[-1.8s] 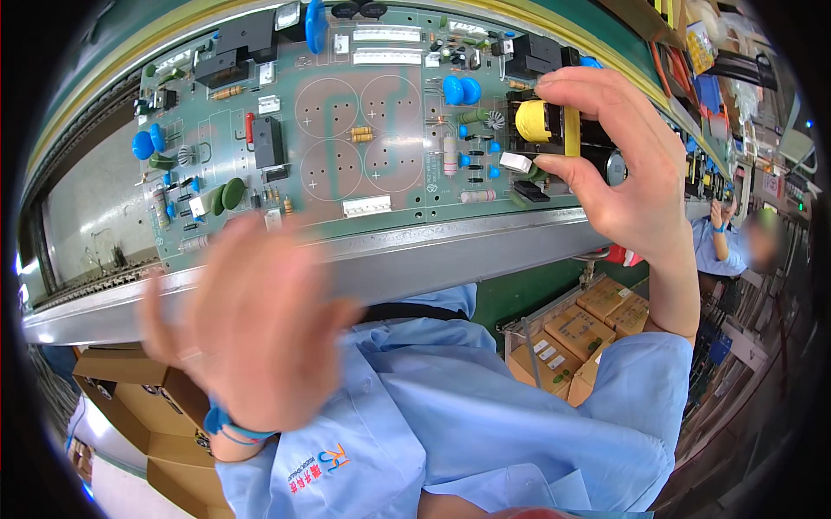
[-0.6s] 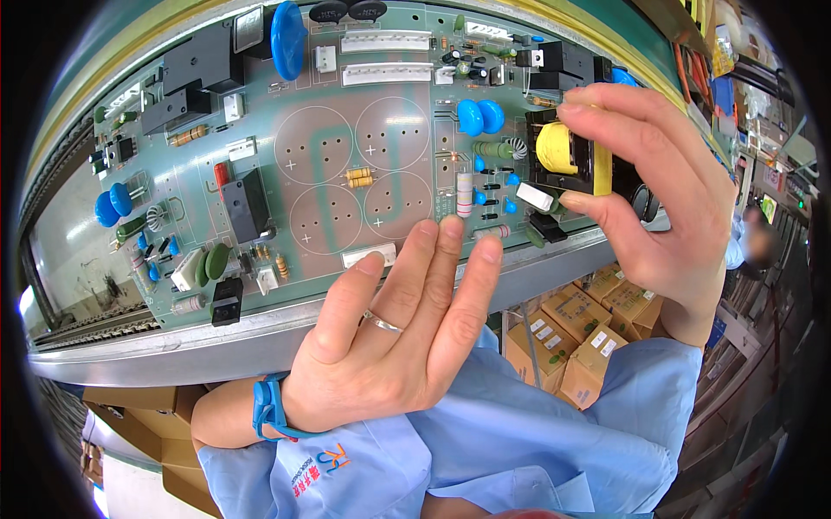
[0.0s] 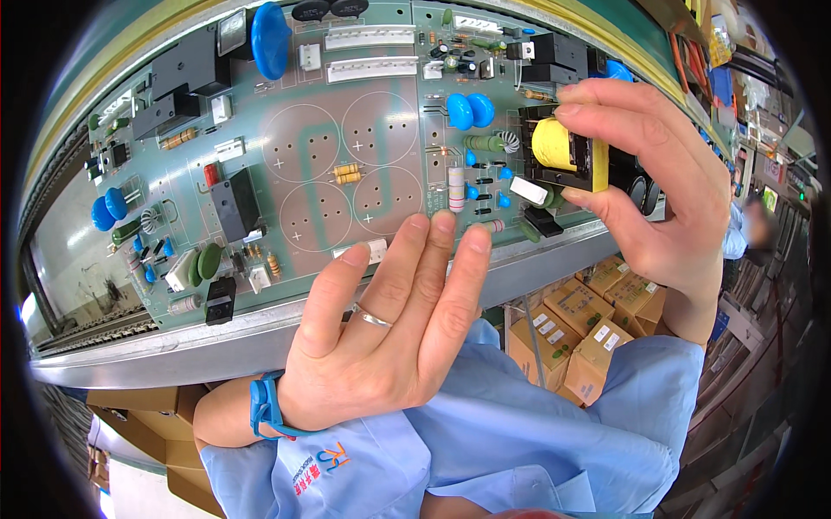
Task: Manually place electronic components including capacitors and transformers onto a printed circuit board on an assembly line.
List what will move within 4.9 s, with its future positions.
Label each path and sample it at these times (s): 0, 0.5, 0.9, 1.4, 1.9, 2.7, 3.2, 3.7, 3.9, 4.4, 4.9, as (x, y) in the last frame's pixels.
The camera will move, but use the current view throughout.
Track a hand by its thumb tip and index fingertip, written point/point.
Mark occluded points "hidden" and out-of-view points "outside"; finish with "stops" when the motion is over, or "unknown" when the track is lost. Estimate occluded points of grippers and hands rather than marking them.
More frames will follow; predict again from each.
yellow and black transformer: (566, 149) (549, 146) (534, 154) (548, 188) (514, 206) (480, 131) (534, 129) (549, 136) (550, 134) (564, 145) (504, 112)
left hand: (473, 295)/(459, 230) (469, 297)/(453, 227) (464, 299)/(452, 230) (464, 304)/(453, 244) (455, 306)/(437, 246) (440, 287)/(430, 225) (453, 281)/(446, 217) (463, 281)/(455, 213) (466, 281)/(456, 214) (471, 283)/(458, 224) (479, 252)/(529, 151)
right hand: (593, 184)/(574, 114) (595, 177)/(569, 116) (590, 184)/(570, 117) (598, 184)/(574, 119) (585, 170)/(553, 109) (630, 227)/(633, 187) (585, 216)/(571, 165) (595, 218)/(577, 163) (585, 209)/(558, 146) (584, 185)/(559, 120) (605, 267)/(617, 253)

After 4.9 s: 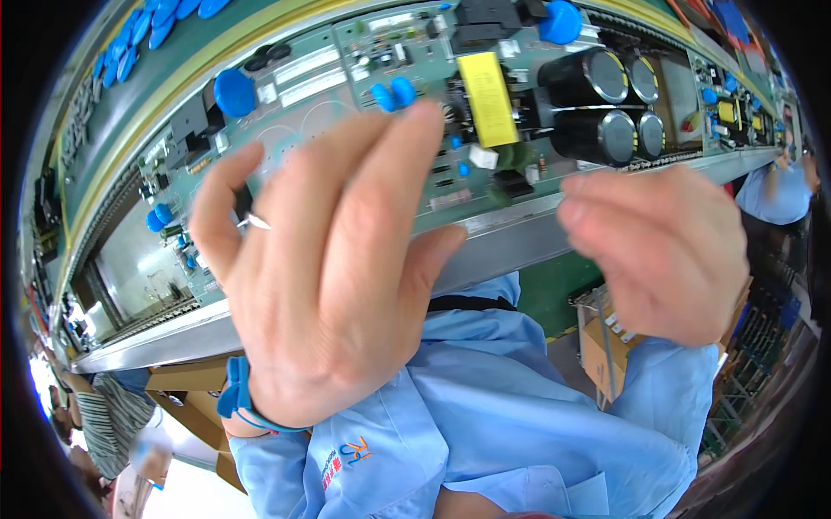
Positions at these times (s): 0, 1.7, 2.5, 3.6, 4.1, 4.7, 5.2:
green circuit board: (506, 110) (562, 89) stops
left hand: (436, 228)/(427, 116) (521, 133)/(528, 60) (188, 310)/(146, 277) (266, 324)/(229, 301) (273, 325)/(246, 304) (263, 326)/(243, 308) (262, 326)/(245, 309)
right hand: (593, 228)/(580, 203) (590, 192)/(582, 181) unknown

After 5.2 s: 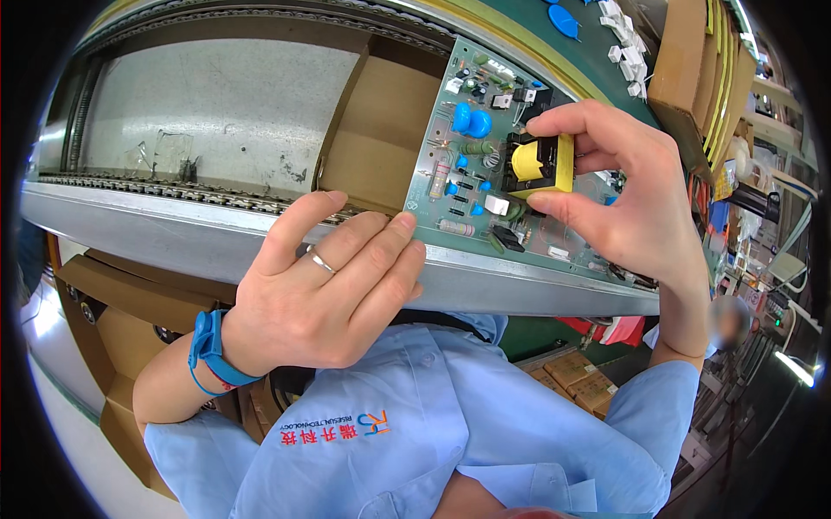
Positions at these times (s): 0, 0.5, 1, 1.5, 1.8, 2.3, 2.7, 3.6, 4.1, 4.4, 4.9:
yellow and black transformer: (539, 165) (530, 166) (547, 181) (527, 171) (533, 172) (538, 190) (542, 182) (541, 171) stops
left hand: (403, 276)/(400, 250) (386, 276)/(403, 242) (388, 228)/(435, 187) (481, 193)/(541, 135) (488, 192)/(544, 138) (499, 204)/(548, 154) (498, 194)/(559, 149) (202, 370)/(173, 345) (216, 372)/(170, 336) (206, 363)/(188, 337) (204, 371)/(191, 349)
right hand: (546, 202)/(535, 130) (547, 193)/(533, 133) (584, 225)/(580, 182) (547, 273)/(540, 244) (541, 268)/(539, 243) (539, 269)/(536, 243) (536, 267)/(533, 240) (555, 221)/(550, 199) (558, 241)/(555, 226) (652, 414)/(660, 423) (645, 503)/(648, 511)

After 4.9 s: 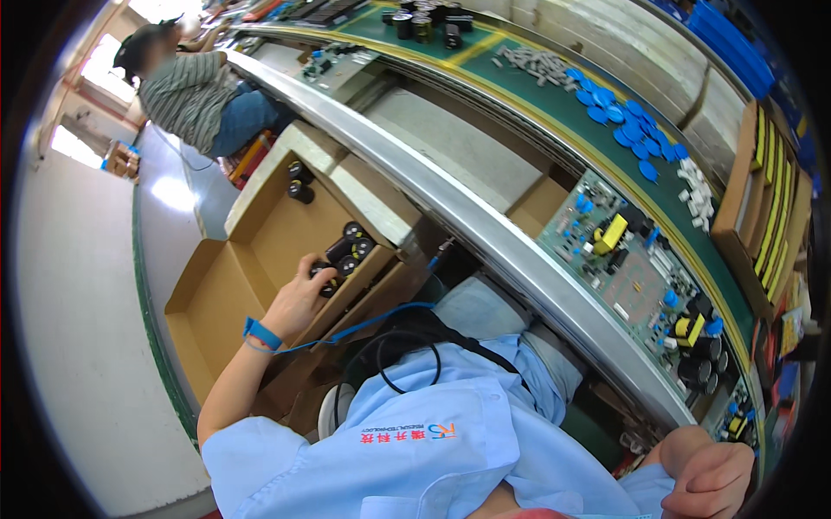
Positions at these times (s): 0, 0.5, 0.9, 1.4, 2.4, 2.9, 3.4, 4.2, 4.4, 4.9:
black cylindrical capacitor: hidden (436, 304) (636, 327) (655, 276) (647, 280) (641, 273) stops
black cylindrical capacitor: hidden (474, 304) (557, 333) (540, 354) (543, 356) (558, 346) (613, 346) (662, 294) stops
black cylindrical capacitor: hidden (451, 348) (542, 377) (518, 386) (511, 385) (525, 380) (558, 390) (560, 363) (563, 360) (591, 364)
black cylindrical capacitor: hidden (422, 376) (499, 390) (479, 387) (471, 384) (483, 382) (515, 403) (514, 382) (516, 381) (533, 392)
left hand: (324, 297)/(333, 274) (447, 339)/(460, 271) (568, 329)/(583, 320) (538, 313)/(561, 334) (544, 304)/(566, 338) (559, 289)/(580, 334) (588, 330)/(606, 345) (572, 312)/(584, 342) (570, 303)/(586, 348) (584, 311)/(587, 373)
right hand: outside (581, 380)/(595, 329) (639, 338)/(654, 294) (658, 282)/(667, 249) (655, 288)/(660, 255) (651, 290)/(656, 251) (635, 355)/(634, 324) (665, 304)/(677, 275) (662, 304)/(674, 273) (609, 364)/(621, 320)

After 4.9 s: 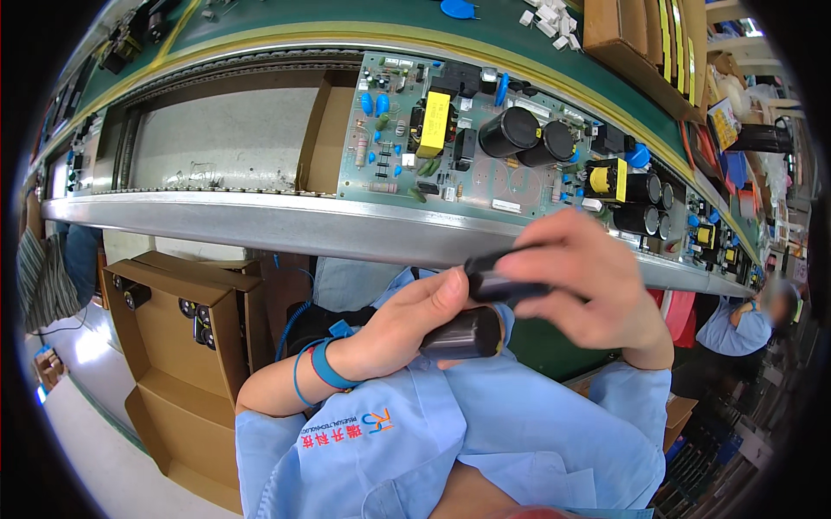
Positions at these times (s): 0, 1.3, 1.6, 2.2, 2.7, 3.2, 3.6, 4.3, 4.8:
black cylindrical capacitor: (506, 278) (509, 176) (509, 176) (509, 176) (509, 176) (509, 176) (509, 176) (509, 176) hidden
black cylindrical capacitor: (461, 333) (491, 299) (571, 193) (550, 196) (546, 188) (554, 187) (554, 187) (554, 187) hidden
green circuit board: (454, 136) (454, 136) (454, 136) (454, 136) (454, 136) (489, 147) (470, 143) (471, 136) (514, 130)
left hand: (452, 258)/(505, 304) (463, 260)/(492, 229) (438, 293)/(434, 206) (357, 207)/(349, 155) (359, 194)/(343, 136) (342, 166)/(348, 113) (324, 166)/(351, 111) (343, 157)/(379, 115) (247, 100)/(269, 69)
right hand: (526, 295)/(512, 247) (489, 331)/(483, 262) (581, 225)/(578, 191) (570, 214)/(564, 175) (555, 215)/(557, 164) (439, 288)/(398, 257) (336, 215)/(335, 192) (355, 190)/(362, 192) (440, 178)/(443, 168)

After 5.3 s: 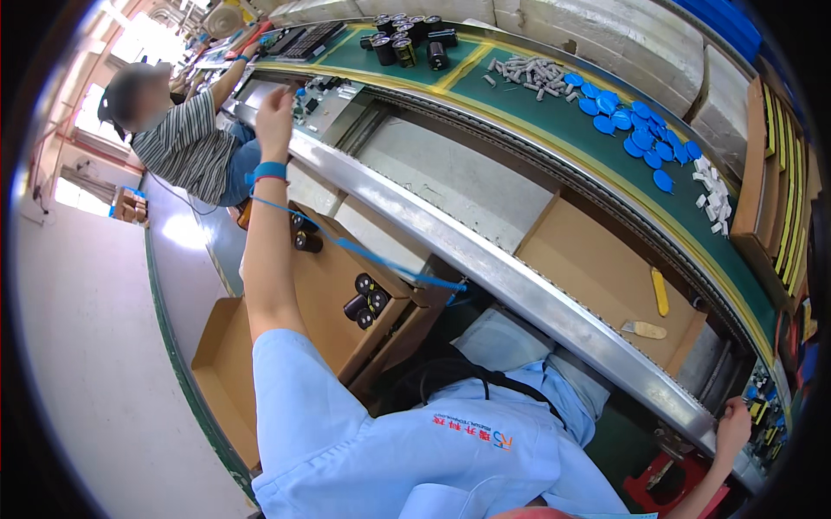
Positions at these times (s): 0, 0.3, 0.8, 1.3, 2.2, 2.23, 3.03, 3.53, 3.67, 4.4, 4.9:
green circuit board: (318, 106) (278, 108) (305, 110) (352, 127) (598, 258) stops
blue disc varistor: hidden hidden hidden hidden (679, 218) (678, 223) (659, 254) (659, 253) stops
left hand: (292, 92)/(288, 86) (252, 118)/(254, 107) (257, 103)/(255, 106) (287, 117)/(285, 114) (584, 166)/(589, 138) (585, 145)/(588, 122) (557, 73)/(553, 66) (523, 22)/(524, 31) (513, 13)/(515, 23) (529, 29)/(529, 38) (559, 68)/(582, 63)
right hand: (731, 410)/(730, 405) (731, 397)/(724, 373) outside/(646, 518) (675, 227)/(678, 217) (683, 217)/(685, 205) (681, 223)/(683, 212) (671, 267)/(662, 249) (672, 263)/(669, 253) (671, 264)/(669, 254) (672, 259)/(669, 251) (701, 215)/(692, 198)

